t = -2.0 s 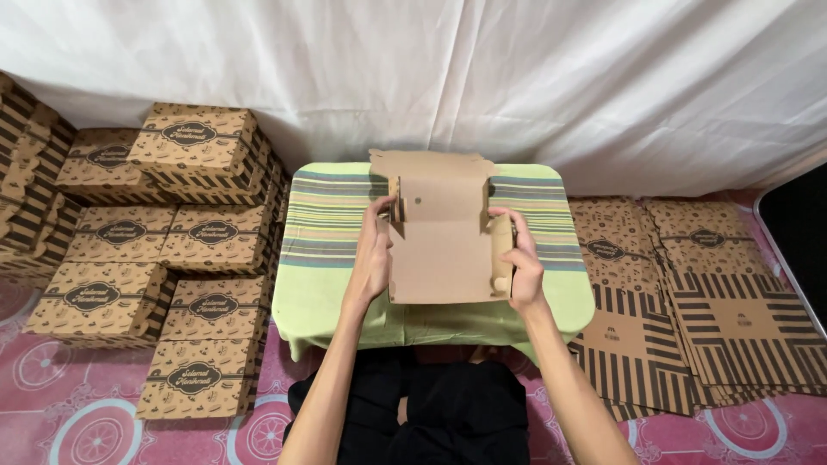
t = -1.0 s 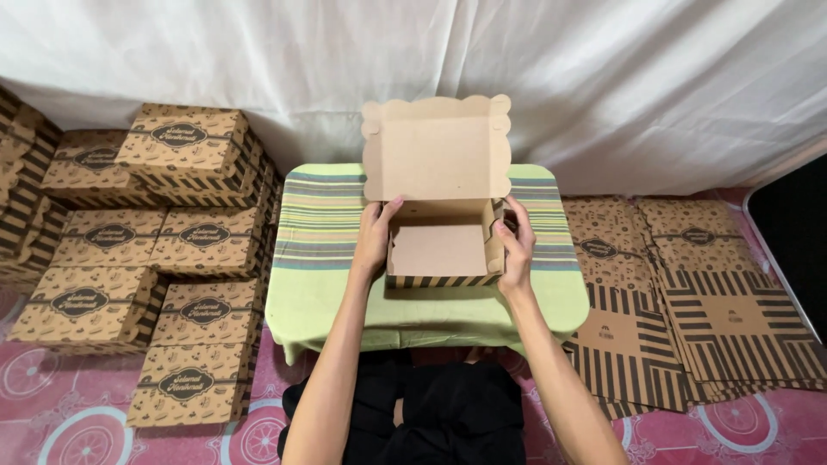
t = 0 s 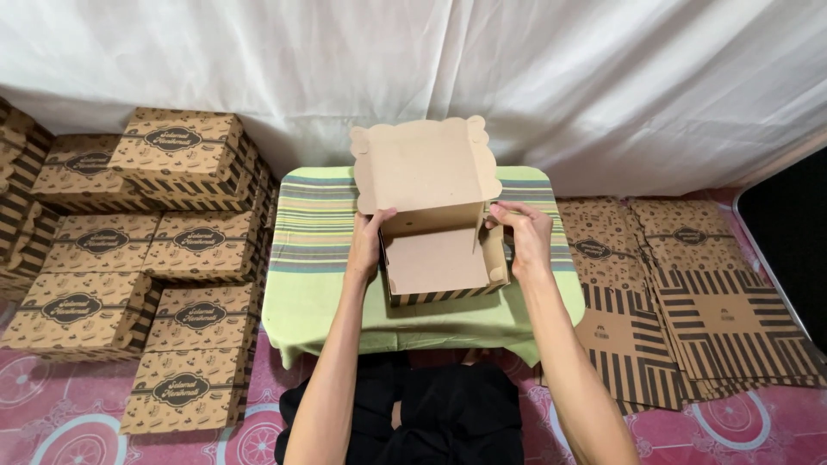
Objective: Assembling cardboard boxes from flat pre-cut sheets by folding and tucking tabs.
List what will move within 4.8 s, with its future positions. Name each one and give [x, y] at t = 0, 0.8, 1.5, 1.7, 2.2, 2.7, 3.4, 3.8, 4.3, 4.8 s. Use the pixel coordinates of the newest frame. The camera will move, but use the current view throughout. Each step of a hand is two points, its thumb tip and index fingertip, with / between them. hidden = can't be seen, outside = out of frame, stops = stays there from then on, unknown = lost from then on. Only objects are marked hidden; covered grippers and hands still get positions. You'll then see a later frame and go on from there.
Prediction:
left hand: [403, 210]/[378, 208] [400, 213]/[375, 208] [399, 213]/[384, 206] [399, 211]/[393, 212] [399, 213]/[396, 227] [400, 212]/[398, 223] [399, 214]/[398, 221] [378, 197]/[386, 192] [444, 217]/[445, 206] [489, 231]/[481, 222]
right hand: [495, 209]/[496, 204] [483, 226]/[490, 214] [491, 232]/[498, 211] [486, 234]/[494, 213] [487, 238]/[492, 225] stops

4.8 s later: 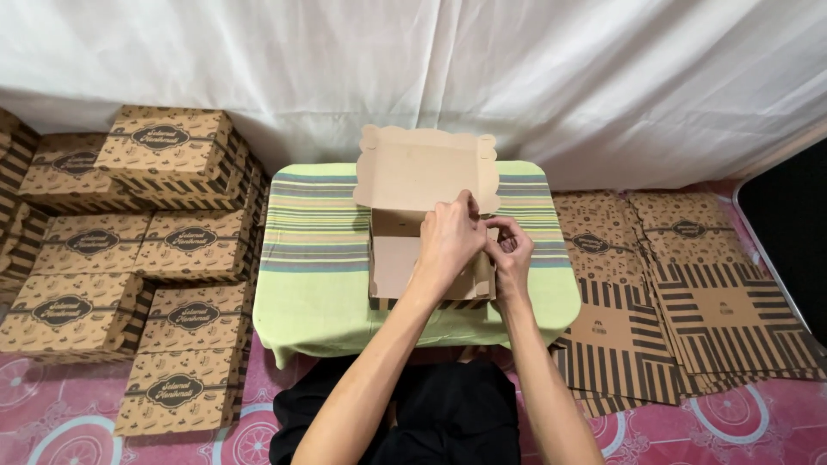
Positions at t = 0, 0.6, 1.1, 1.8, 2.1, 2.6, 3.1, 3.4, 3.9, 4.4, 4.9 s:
left hand: [481, 225]/[473, 216] [474, 225]/[475, 208] [477, 227]/[478, 209] [481, 229]/[484, 209] [484, 229]/[486, 206] [475, 232]/[466, 209] [472, 232]/[455, 205] [470, 232]/[455, 202] [478, 237]/[464, 203] [383, 221]/[367, 204] [376, 238]/[371, 212]
right hand: [478, 234]/[482, 225] [490, 236]/[488, 225] [487, 239]/[488, 227] [489, 242]/[488, 227] [490, 239]/[488, 225] [496, 230]/[487, 224] [504, 226]/[503, 213] [484, 232]/[481, 224] [483, 232]/[486, 232] [480, 233]/[474, 218] [405, 229]/[394, 201]

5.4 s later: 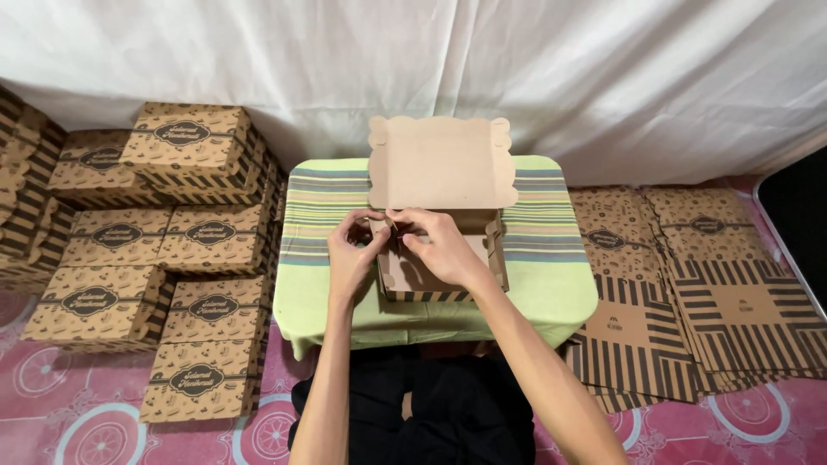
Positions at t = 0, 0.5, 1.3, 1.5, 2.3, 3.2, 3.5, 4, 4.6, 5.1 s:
striped cardboard box with scalloped lid: [441, 218] [438, 221] [437, 222] [436, 224] [432, 223] [433, 223] [402, 201] [432, 188] [432, 220] [438, 226]
left hand: [388, 234]/[384, 219] [389, 236]/[385, 222] [395, 241]/[380, 212] [394, 242]/[384, 220] [386, 246]/[376, 203] [361, 229]/[375, 216] [357, 235]/[371, 220] [357, 220]/[366, 212] [387, 232]/[376, 216] [442, 261]/[409, 223]
right hand: [405, 237]/[390, 219] [402, 237]/[387, 222] [410, 236]/[394, 215] [406, 234]/[395, 238] [392, 232]/[390, 236] [388, 262]/[395, 265] [451, 258]/[432, 249] [482, 179]/[473, 179] [510, 226]/[503, 206] [456, 282]/[458, 244]

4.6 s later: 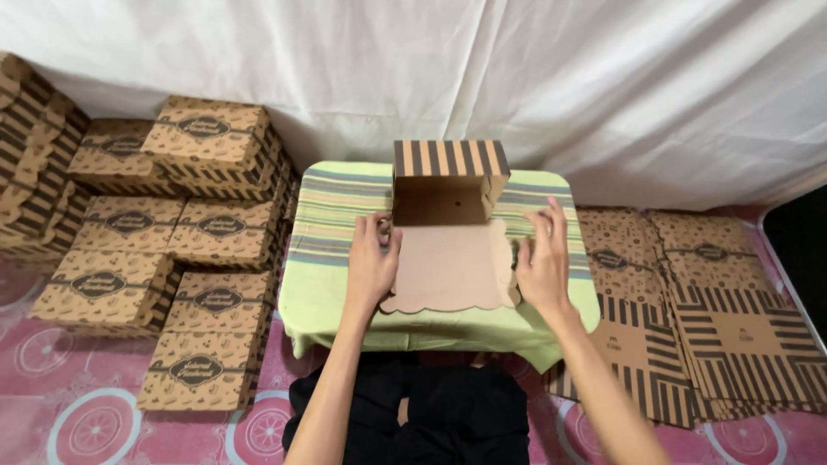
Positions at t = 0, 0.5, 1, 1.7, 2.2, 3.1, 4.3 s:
left hand: [401, 234]/[391, 217] [453, 266]/[423, 226] [493, 290]/[486, 258] [486, 296]/[485, 257] [463, 302]/[466, 277] [480, 291]/[483, 283] [407, 285]/[403, 275]
right hand: [523, 235]/[517, 216] [467, 288]/[471, 250] [521, 267]/[521, 229] [491, 313]/[494, 253] [458, 271]/[459, 223] [487, 299]/[485, 267] [495, 278]/[492, 282]

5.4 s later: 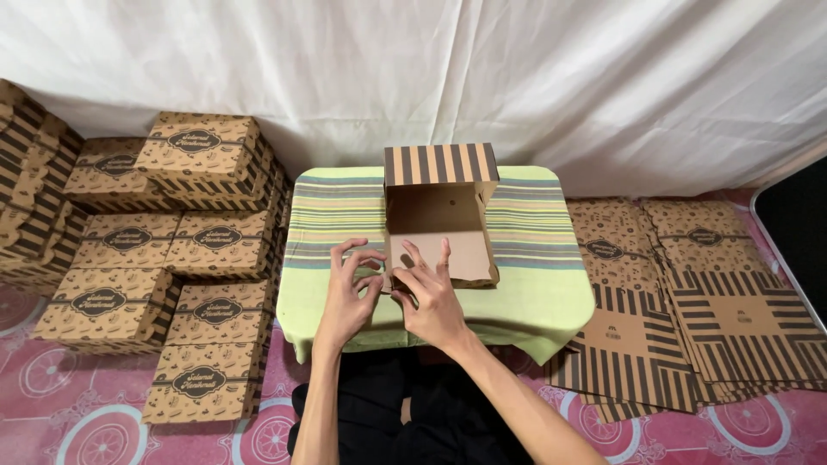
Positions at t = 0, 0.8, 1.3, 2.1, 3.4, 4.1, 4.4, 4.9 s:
left hand: [381, 278]/[384, 259] [389, 279]/[384, 257] [391, 280]/[382, 254] [391, 279]/[379, 245] [388, 280]/[381, 251] [390, 283]/[393, 278] [392, 287]/[397, 283] [392, 272]/[390, 269]
right hand: [389, 289]/[390, 275] [390, 291]/[391, 277] [390, 290]/[387, 275] [390, 288]/[387, 272] [397, 277]/[395, 280] [394, 282]/[401, 288] [400, 279]/[401, 283] [489, 275]/[487, 268]

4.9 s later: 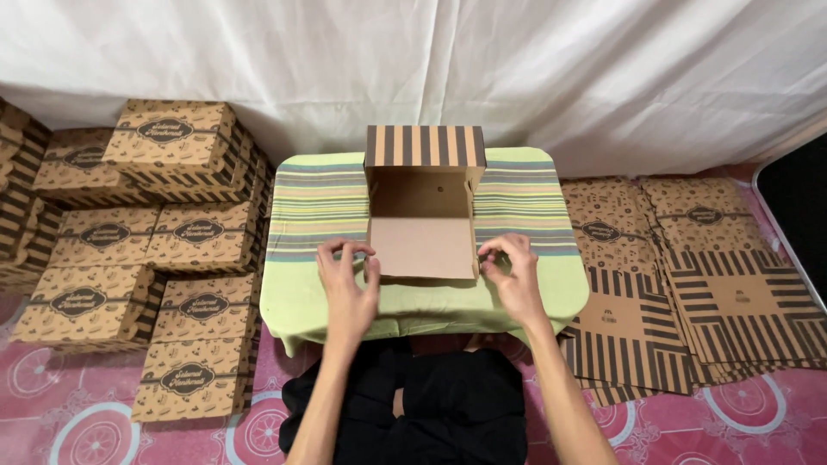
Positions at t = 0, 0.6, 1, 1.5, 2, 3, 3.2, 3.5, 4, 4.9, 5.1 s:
left hand: [377, 263]/[375, 260] [478, 276]/[470, 260] [477, 275]/[471, 265] [474, 275]/[475, 264] [474, 274]/[476, 265] [473, 274]/[475, 269] [473, 274]/[475, 269] [470, 266]/[470, 272] [459, 268]/[461, 272] [476, 262]/[474, 267] [473, 262]/[472, 268]

